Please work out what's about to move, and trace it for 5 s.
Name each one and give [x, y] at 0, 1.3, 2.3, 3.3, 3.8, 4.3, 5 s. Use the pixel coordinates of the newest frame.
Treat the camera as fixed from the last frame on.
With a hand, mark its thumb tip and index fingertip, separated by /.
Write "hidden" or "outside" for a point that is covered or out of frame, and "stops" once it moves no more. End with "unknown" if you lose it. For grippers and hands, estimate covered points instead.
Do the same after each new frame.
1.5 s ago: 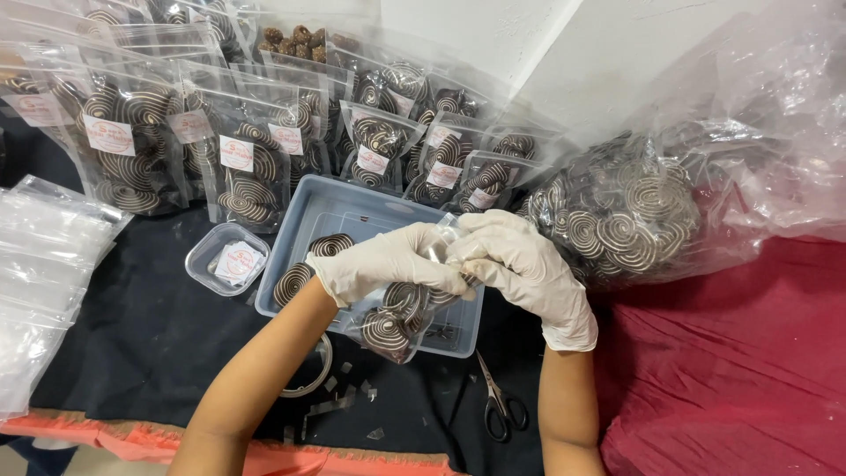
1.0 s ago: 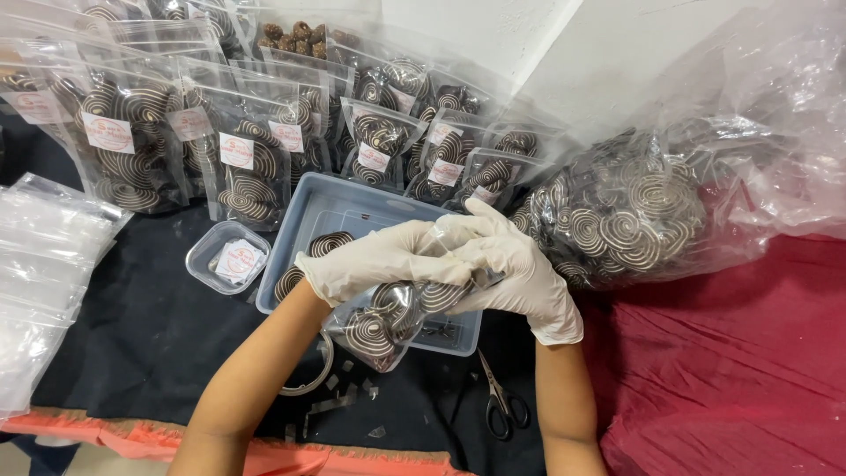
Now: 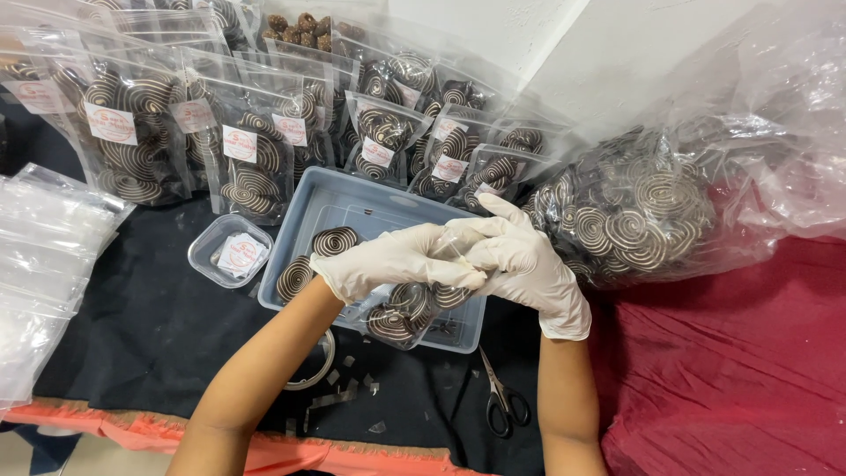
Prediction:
small clear zip pouch of spiral crackers: [420, 296] [445, 258] [431, 298] [316, 190] [315, 190] [350, 232] [393, 273]
brown and cream spiral cracker: [336, 243] [336, 243] [336, 243] [336, 243] [315, 253] [480, 170] [429, 263]
left hand: [484, 284]/[497, 272] [465, 298]/[490, 212] [481, 269]/[492, 260] [289, 97]/[371, 122] [292, 160]/[310, 111] [368, 146]/[427, 198] [425, 237]/[440, 226]
right hand: [459, 280]/[459, 269] [490, 256]/[494, 243] [450, 283]/[451, 233] [418, 245]/[413, 238] [359, 261]/[354, 250] [513, 185]/[523, 144] [452, 252]/[453, 225]

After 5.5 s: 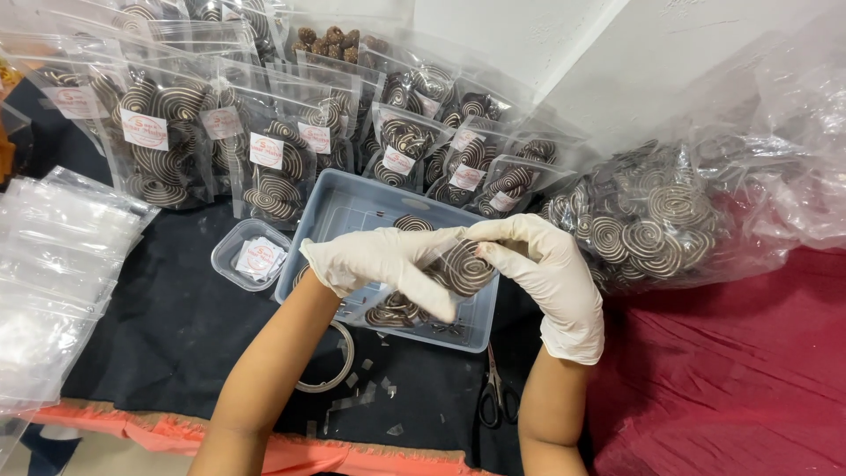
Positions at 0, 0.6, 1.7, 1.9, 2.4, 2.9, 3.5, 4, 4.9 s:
small clear zip pouch of spiral crackers: [423, 283] [409, 291] [435, 256] [438, 244] [446, 246] [446, 223] [467, 232] [473, 245] [472, 265]
brown and cream spiral cracker: [467, 267] [453, 266] [461, 242] [458, 235] [454, 246] [463, 209] [484, 236] [488, 252] [492, 276]
left hand: [464, 303]/[499, 230] [452, 306]/[494, 251] [480, 207]/[491, 193] [476, 186]/[490, 182] [488, 208]/[502, 197] [453, 151]/[467, 145] [502, 206]/[504, 186] [498, 219]/[496, 201] [499, 252]/[499, 242]
right hand: [470, 251]/[469, 231] [468, 269]/[466, 241] [463, 250]/[476, 208] [470, 241]/[489, 201] [483, 250]/[488, 237] [459, 218]/[497, 158] [486, 209]/[497, 188] [503, 235]/[512, 223] [515, 266]/[518, 252]

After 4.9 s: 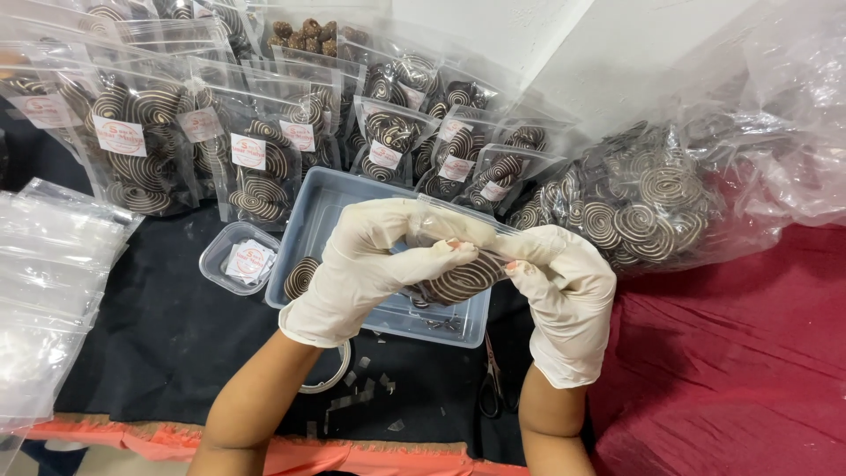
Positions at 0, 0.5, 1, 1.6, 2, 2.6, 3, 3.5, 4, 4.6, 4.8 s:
small clear zip pouch of spiral crackers: [456, 260] [455, 248] [454, 251] [460, 252] [478, 251] [482, 267] [480, 260] [483, 259] [468, 266] [470, 256] [467, 256]
brown and cream spiral cracker: [467, 275] [466, 255] [459, 257] [474, 259] [484, 261] [491, 277] [484, 268] [486, 267] [469, 273] [474, 262] [471, 260]
right hand: [502, 258]/[504, 243] [490, 227]/[489, 217] [480, 236]/[488, 220] [468, 239]/[485, 233] [504, 241]/[520, 232] [505, 250]/[519, 241] [496, 241]/[513, 233] [498, 241]/[514, 230] [484, 257]/[495, 235] [493, 253]/[509, 240] [490, 253]/[505, 243]

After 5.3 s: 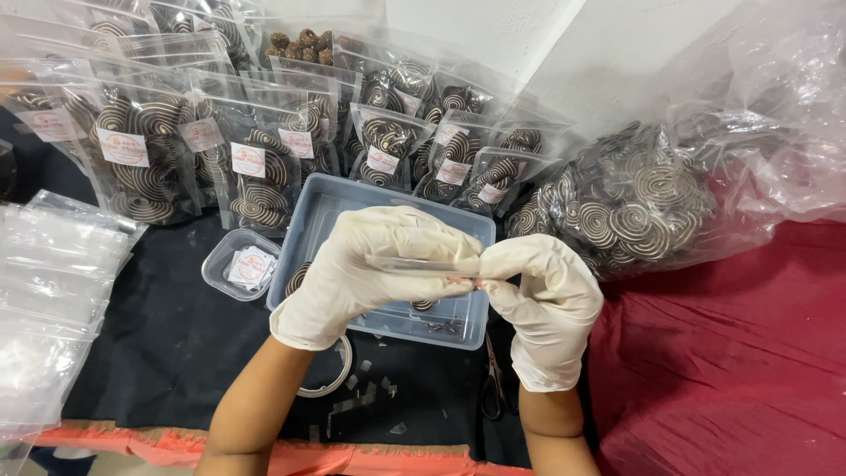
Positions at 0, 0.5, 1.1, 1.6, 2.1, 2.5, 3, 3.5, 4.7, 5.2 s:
small clear zip pouch of spiral crackers: [436, 270] [438, 268] [449, 262] [434, 276] [443, 323] [445, 329] [386, 431] [401, 437] [408, 423] [417, 413]
brown and cream spiral cracker: hidden hidden [458, 253] [451, 265] [468, 306] [473, 313] [400, 409] [417, 410] [422, 393] [422, 381]
white label with red print: hidden hidden hidden hidden hidden hidden hidden hidden [245, 270] [246, 301]
left hand: [473, 281]/[467, 255] [469, 272]/[461, 249] [402, 239]/[442, 215] [447, 225]/[457, 210] [439, 271]/[471, 242] [485, 287]/[496, 256] [388, 386]/[377, 350] [376, 397]/[364, 367] [246, 264]/[239, 251] [238, 306]/[253, 283]
right hand: [477, 275]/[495, 260] [476, 256]/[481, 251] [508, 223]/[500, 214] [460, 225]/[472, 213] [487, 271]/[480, 259] [507, 278]/[504, 260] [419, 391]/[419, 371] [451, 388]/[448, 369] [406, 475]/[433, 417] outside/[448, 402]

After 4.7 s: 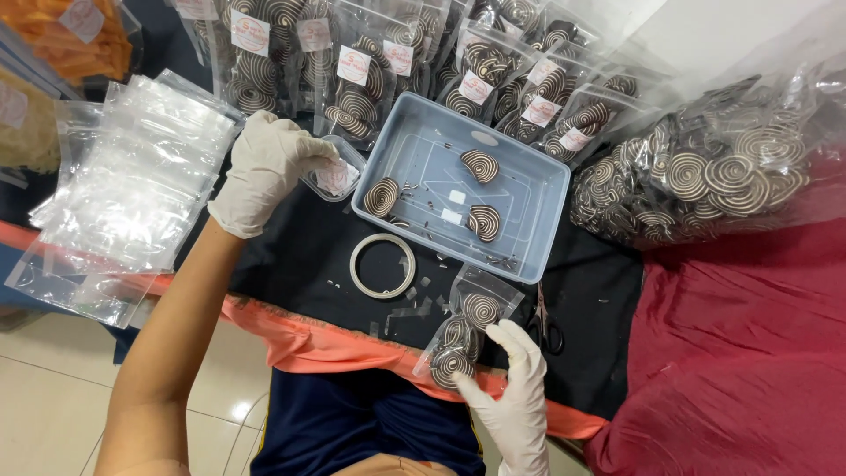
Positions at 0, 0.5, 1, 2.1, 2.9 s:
white label with red print: [334, 173] [361, 179] [487, 341] [484, 305] [482, 325]
left hand: [336, 167]/[332, 154] [354, 182]/[369, 164] [486, 340]/[493, 311] [474, 315]/[483, 289] [465, 334]/[482, 318]
right hand: [459, 375]/[493, 329] [473, 378]/[509, 319] [490, 343]/[490, 333] [490, 310]/[498, 294] [481, 333]/[485, 314]

